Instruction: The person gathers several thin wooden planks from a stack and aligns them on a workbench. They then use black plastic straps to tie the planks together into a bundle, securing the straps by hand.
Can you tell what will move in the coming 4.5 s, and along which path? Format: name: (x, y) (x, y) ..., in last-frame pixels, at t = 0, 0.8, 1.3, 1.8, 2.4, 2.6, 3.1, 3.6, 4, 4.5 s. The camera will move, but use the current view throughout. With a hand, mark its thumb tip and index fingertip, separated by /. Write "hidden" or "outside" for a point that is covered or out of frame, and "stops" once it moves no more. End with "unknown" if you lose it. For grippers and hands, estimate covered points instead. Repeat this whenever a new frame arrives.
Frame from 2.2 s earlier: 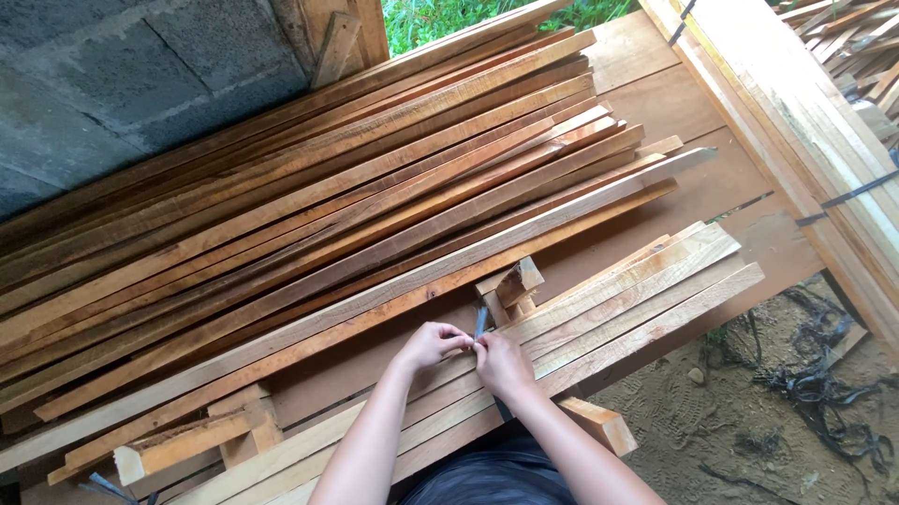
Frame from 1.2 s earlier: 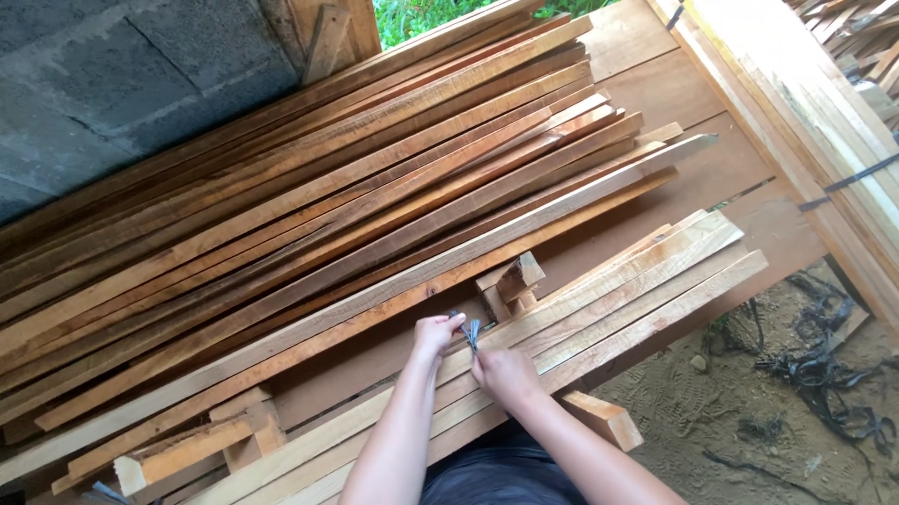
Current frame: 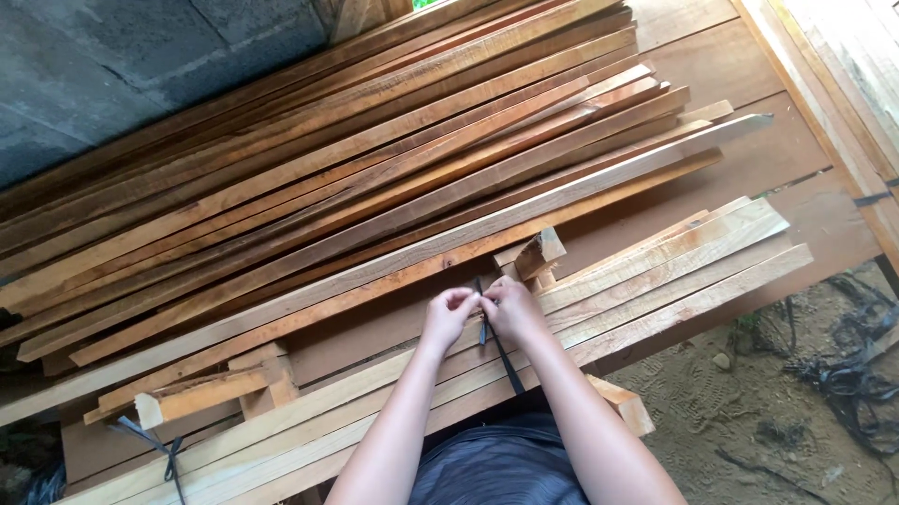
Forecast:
bundle of thin wooden planks: (372, 414) (372, 414) (372, 414) (356, 437) (371, 433) (378, 436) (366, 440) (322, 466) (315, 450) (314, 441)
black plastic strap: (494, 334) (494, 333) (482, 320) (496, 344) stops
left hand: (475, 297)/(472, 297) (490, 327)/(486, 329) (478, 341)/(460, 313) (468, 419)/(450, 344) (467, 406)/(453, 341) (469, 407)/(455, 343) (477, 412)/(452, 343) (365, 449)/(388, 448) (313, 458)/(349, 439) (350, 456)/(371, 439)
right hand: (476, 301)/(484, 301) (469, 284)/(471, 298) (474, 295)/(493, 268) (481, 380)/(502, 331) (530, 369)/(541, 370) (538, 345)/(521, 349) (540, 347)/(514, 348) (370, 386)/(387, 358) (349, 408)/(401, 370) (364, 394)/(399, 352)

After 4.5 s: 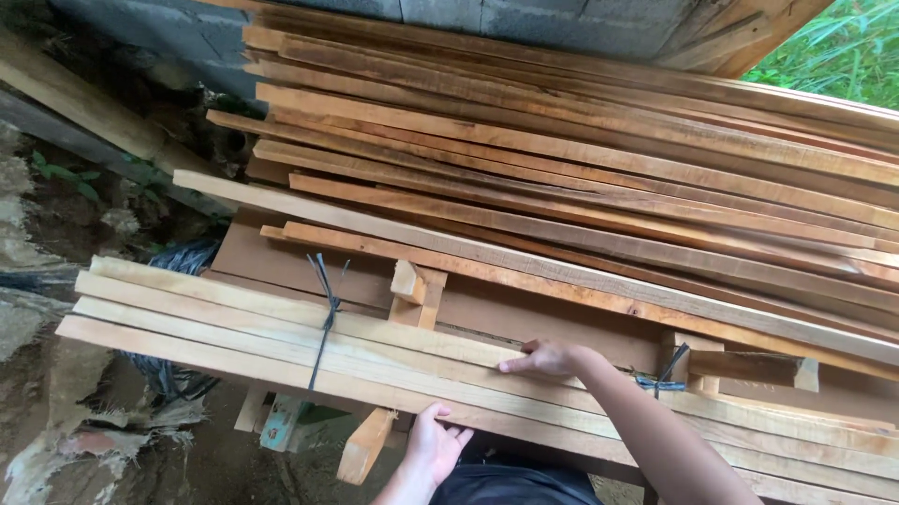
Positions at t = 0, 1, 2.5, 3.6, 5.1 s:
bundle of thin wooden planks: (492, 393) (502, 412) (562, 424) (592, 443) (572, 437)
black plastic strap: (657, 387) (657, 387) (633, 447) (626, 452) hidden
left hand: (446, 409)/(458, 404) (452, 413)/(454, 397) (738, 421)/(688, 402) (751, 445)/(694, 415) (572, 450)/(585, 392)
right hand: (500, 370)/(526, 350) (502, 436)/(543, 379) (715, 443)/(673, 420) (711, 444)/(672, 424) (608, 467)/(631, 415)

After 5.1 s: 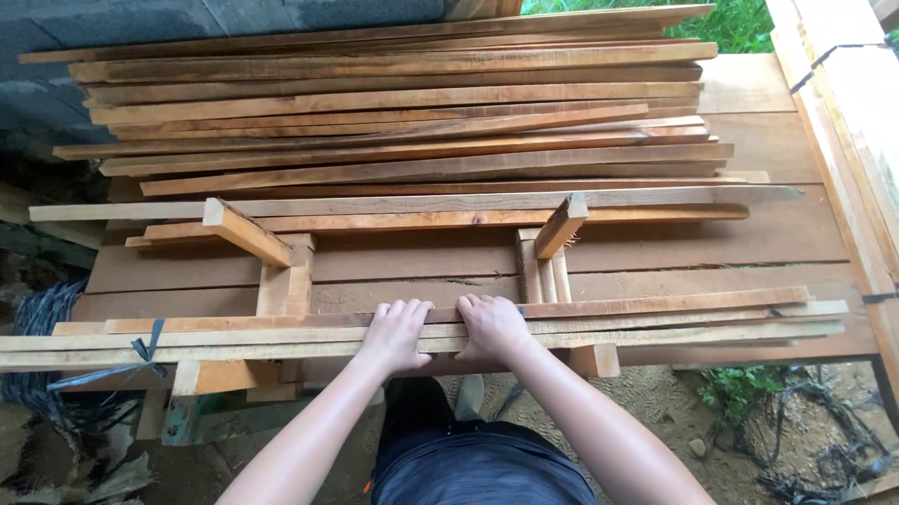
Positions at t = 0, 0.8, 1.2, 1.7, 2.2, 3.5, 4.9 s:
bundle of thin wooden planks: (407, 337) (283, 352) (236, 369) (239, 370) (284, 374) (330, 325) (353, 333)
left hand: (427, 357)/(427, 304) (73, 384)/(42, 375) (143, 374)/(194, 364) (170, 382)/(209, 364) (202, 428)/(236, 426) (342, 343)/(359, 363) (474, 305)/(466, 285)
right hand: (457, 361)/(468, 311) (232, 336)/(248, 317) (147, 344)/(184, 349) (154, 348)/(189, 343) (250, 327)/(266, 330) (365, 301)/(412, 315) (517, 363)/(498, 374)

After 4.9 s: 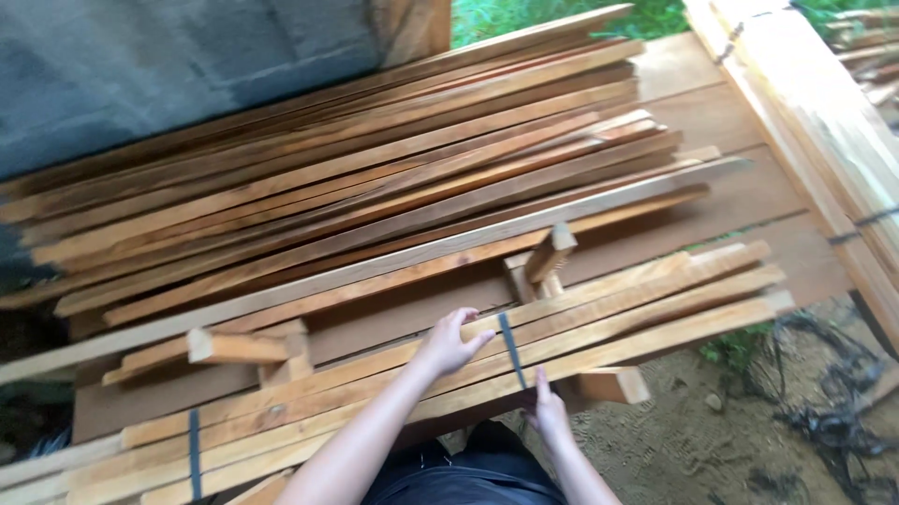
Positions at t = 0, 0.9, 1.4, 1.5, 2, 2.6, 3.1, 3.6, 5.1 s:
bundle of thin wooden planks: (386, 400) (417, 375) (416, 371) (413, 373) (400, 380) (388, 385) (377, 385) (353, 397) (235, 474)
black plastic strap: (511, 351) (516, 333) (514, 333) (514, 332) (513, 343) (502, 328) stops
left hand: (491, 334)/(475, 316) (523, 340)/(487, 308) (520, 344)/(486, 310) (516, 338)/(485, 309) (500, 320)/(483, 320) (440, 376)/(409, 347) (427, 374)/(387, 346) (381, 383)/(367, 363) outside
right hand: (542, 372)/(525, 387) (555, 341)/(532, 367) (551, 346)/(525, 377) (554, 347)/(530, 376) (580, 349)/(548, 351) (506, 399)/(504, 421) (410, 326)/(446, 334) (361, 351)/(364, 343) (185, 465)/(202, 420)

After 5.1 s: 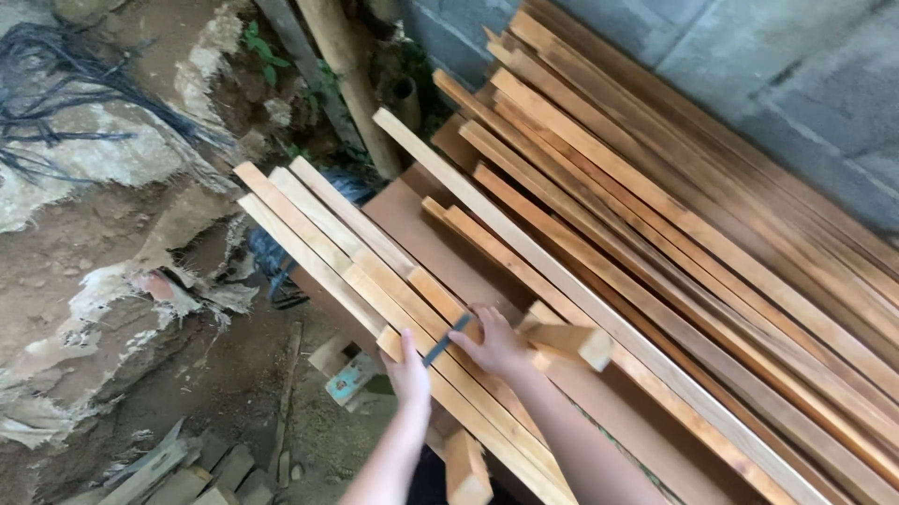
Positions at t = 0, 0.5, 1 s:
bundle of thin wooden planks: (513, 428) (560, 463) (580, 469)
left hand: (404, 332)/(387, 335) (449, 488)/(457, 494) outside
right hand: (450, 337)/(473, 311) (620, 465)/(630, 445) (635, 487)/(651, 459)

